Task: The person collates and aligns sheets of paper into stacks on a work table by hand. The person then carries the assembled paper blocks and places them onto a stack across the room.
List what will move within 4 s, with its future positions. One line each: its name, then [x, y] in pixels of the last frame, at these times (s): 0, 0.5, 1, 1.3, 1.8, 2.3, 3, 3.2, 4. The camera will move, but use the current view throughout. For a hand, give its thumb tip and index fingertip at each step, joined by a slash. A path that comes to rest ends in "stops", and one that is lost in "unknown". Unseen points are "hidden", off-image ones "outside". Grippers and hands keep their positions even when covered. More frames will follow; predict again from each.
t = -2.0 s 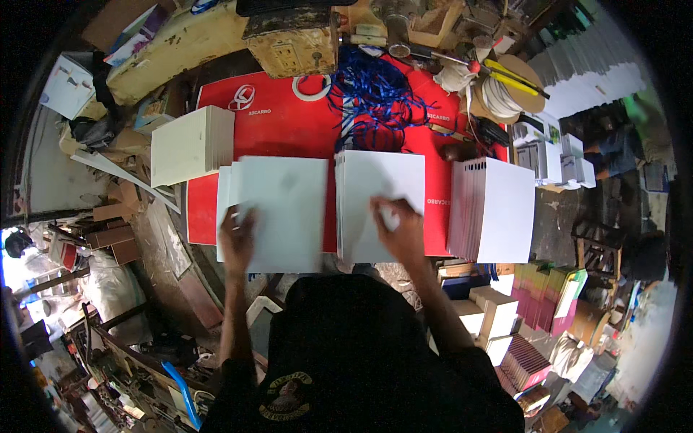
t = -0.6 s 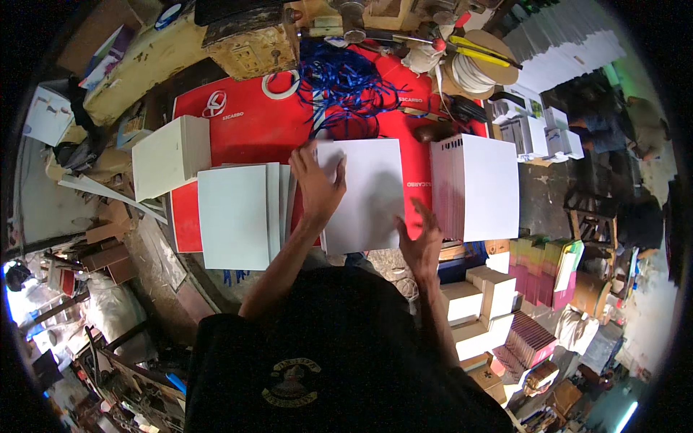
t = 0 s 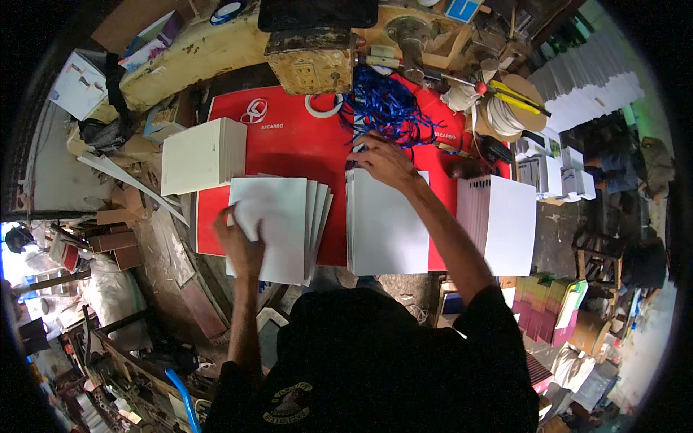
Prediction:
white paper block: [390, 224] [388, 225] [395, 222] [368, 222] [256, 229] [256, 229] [256, 229] [256, 229] hidden
white paper block: hidden hidden hidden hidden [385, 221] [387, 224] [378, 220] [319, 225] [238, 226]
white paper block: hidden hidden hidden hidden hidden hidden hidden [391, 204] [378, 225]
left hand: [259, 219]/[246, 206] [400, 201]/[386, 170] [392, 193]/[383, 166] [342, 224]/[324, 212] [328, 217]/[314, 189] [378, 192]/[365, 171] [356, 227]/[333, 208] [288, 231]/[278, 220] [386, 202]/[375, 175]
right hand: [360, 160]/[350, 155] [447, 150]/[444, 148] [377, 288]/[379, 289] [403, 240]/[412, 224] [363, 151]/[357, 149] [441, 191]/[438, 186] [411, 232]/[417, 221] [376, 221]/[377, 208] [439, 177]/[436, 176]

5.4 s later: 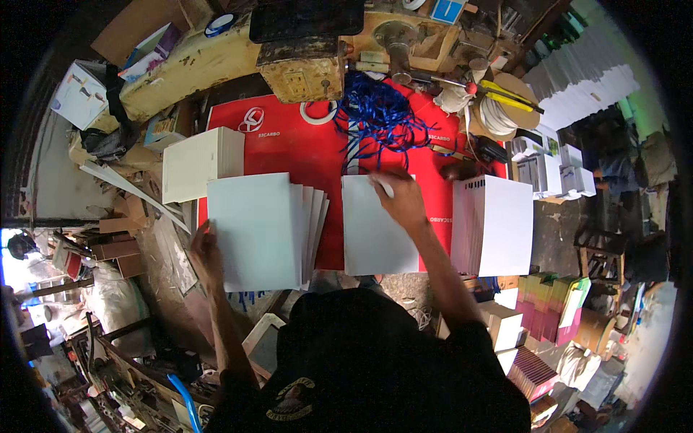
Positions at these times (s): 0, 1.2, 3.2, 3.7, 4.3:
white paper block: [380, 225] [383, 230] [250, 234] stops
white paper block: hidden hidden [382, 227] [382, 228] [293, 235]
blue ribbon strip: hidden hidden [389, 158] [370, 285] hidden
left hand: [218, 229]/[217, 219] [394, 206]/[376, 184] [400, 212]/[382, 181] [396, 205]/[379, 177] [258, 237]/[251, 234]
right hand: [376, 184]/[375, 178] [413, 171]/[412, 171] [422, 153]/[425, 149] [378, 290]/[381, 285] [384, 206]/[385, 199]

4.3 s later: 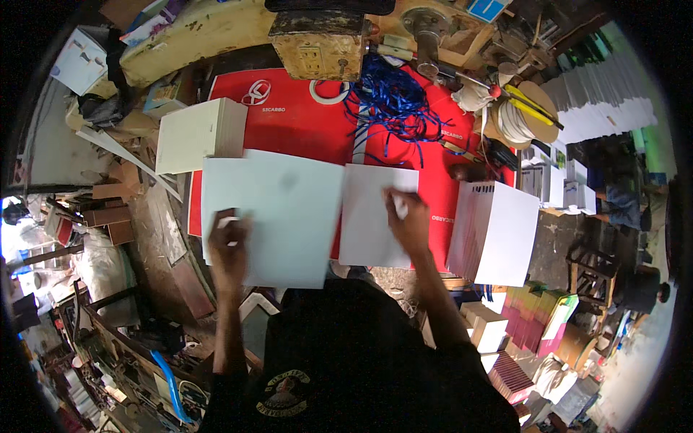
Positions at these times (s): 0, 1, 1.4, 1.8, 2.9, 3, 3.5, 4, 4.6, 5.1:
white paper block: [287, 220] [247, 213] [247, 213] [247, 213] hidden hidden hidden hidden hidden hidden
white paper block: [377, 215] [379, 221] [392, 220] [363, 220] [244, 218] [244, 218] [244, 218] [244, 218] hidden hidden
white paper block: hidden hidden hidden hidden [381, 220] [374, 219] [375, 215] [298, 216] [239, 212] [239, 212]
left hand: [250, 219]/[243, 216] [389, 199]/[375, 177] [383, 196]/[371, 169] [351, 218]/[332, 199] [392, 192]/[376, 169] [373, 190]/[360, 167] [369, 210]/[344, 182] [261, 207]/[257, 193] [384, 218]/[374, 163] [382, 196]/[372, 169]
right hand: [387, 198]/[389, 190] [424, 213]/[424, 207] [380, 283]/[383, 278] [396, 241]/[409, 225] [425, 170]/[417, 157] [421, 198]/[418, 187] [395, 262]/[405, 248] [381, 207]/[383, 195] [356, 147]/[368, 150] [382, 273]/[383, 273]

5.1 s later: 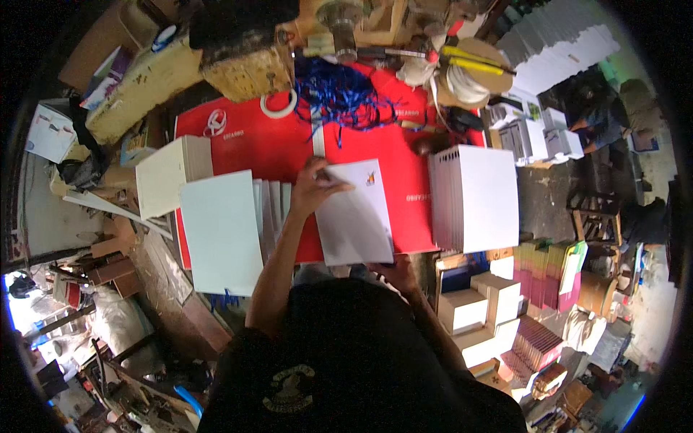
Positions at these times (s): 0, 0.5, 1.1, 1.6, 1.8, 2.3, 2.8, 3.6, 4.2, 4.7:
white paper block: [354, 212] [350, 215] [236, 232] hidden hidden hidden hidden hidden hidden hidden
thick stack of white paper blocks: hidden hidden [238, 233] [282, 233] [330, 225] [380, 198] [378, 214] [364, 228] [374, 222] [382, 224]
left hand: [352, 190]/[337, 167] [338, 213]/[325, 203] [214, 239]/[203, 233] [257, 259]/[238, 242] [290, 249]/[276, 223] [345, 203]/[359, 134] [340, 214]/[364, 147] [348, 202]/[313, 159] [372, 243]/[324, 205] [358, 222]/[346, 213]
right hand: [372, 265]/[374, 265] [388, 230]/[398, 209] [270, 234]/[302, 211] [296, 247]/[299, 237] [343, 252]/[368, 223] [384, 240]/[420, 194] [382, 258]/[439, 237] [384, 248]/[408, 220] [398, 243]/[391, 234] [411, 234]/[401, 228]

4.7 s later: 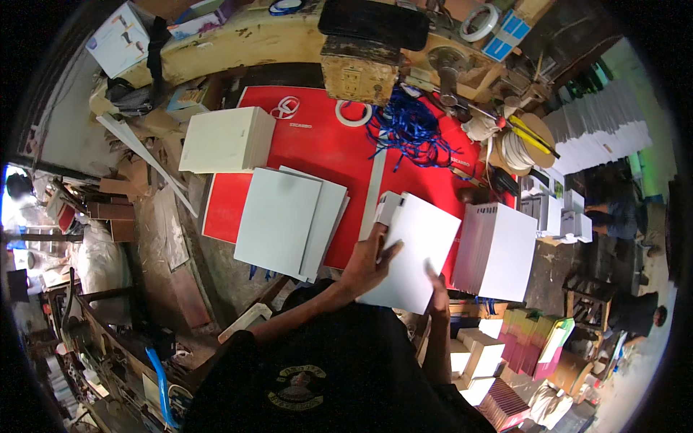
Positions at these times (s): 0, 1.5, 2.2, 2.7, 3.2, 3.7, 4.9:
thick stack of white paper blocks: [412, 252] [426, 254] [402, 224] [418, 213] [391, 228] [514, 251] [520, 264]
stack of white paper blocks: [285, 223] [285, 223] hidden hidden hidden hidden [298, 219]
left hand: [399, 243]/[390, 232] [396, 230]/[397, 203] [372, 215]/[399, 173] [395, 180]/[401, 160] [367, 206]/[374, 187] [539, 234]/[526, 188] [270, 219]/[280, 220]
right hand: [431, 268]/[421, 261] [433, 284]/[463, 263] [418, 269]/[469, 251] [469, 255]/[480, 252] [445, 263]/[442, 259] [529, 283]/[521, 286] [321, 226]/[328, 230]

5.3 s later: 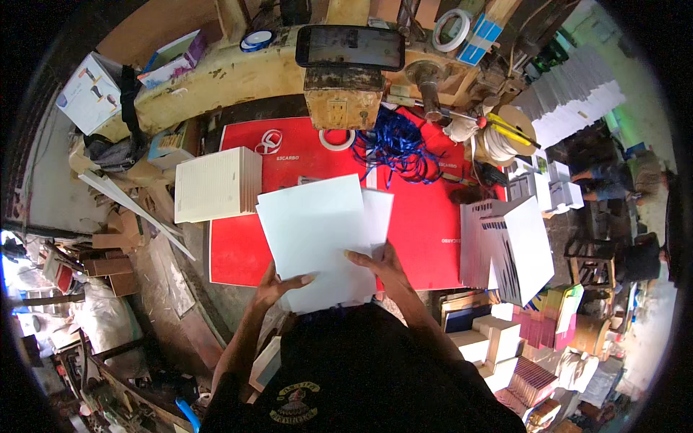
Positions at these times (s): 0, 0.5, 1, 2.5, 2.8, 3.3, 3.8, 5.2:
stack of white paper blocks: [321, 242] [369, 242] [373, 242] [366, 248] [490, 255] [577, 281] [552, 244] [545, 254]
left hand: [308, 275]/[297, 252] [324, 262]/[315, 199] [343, 256]/[330, 208] [319, 239]/[321, 220] [362, 193]/[365, 166] [548, 183]/[549, 150] [533, 201]/[511, 198] [522, 217]/[511, 218]
right hand: [343, 256]/[362, 228] [368, 257]/[370, 219] [392, 264]/[434, 222] [408, 270]/[418, 247] [540, 300]/[559, 284] [562, 326]/[556, 308] [550, 275]/[537, 271] [541, 285]/[525, 270]

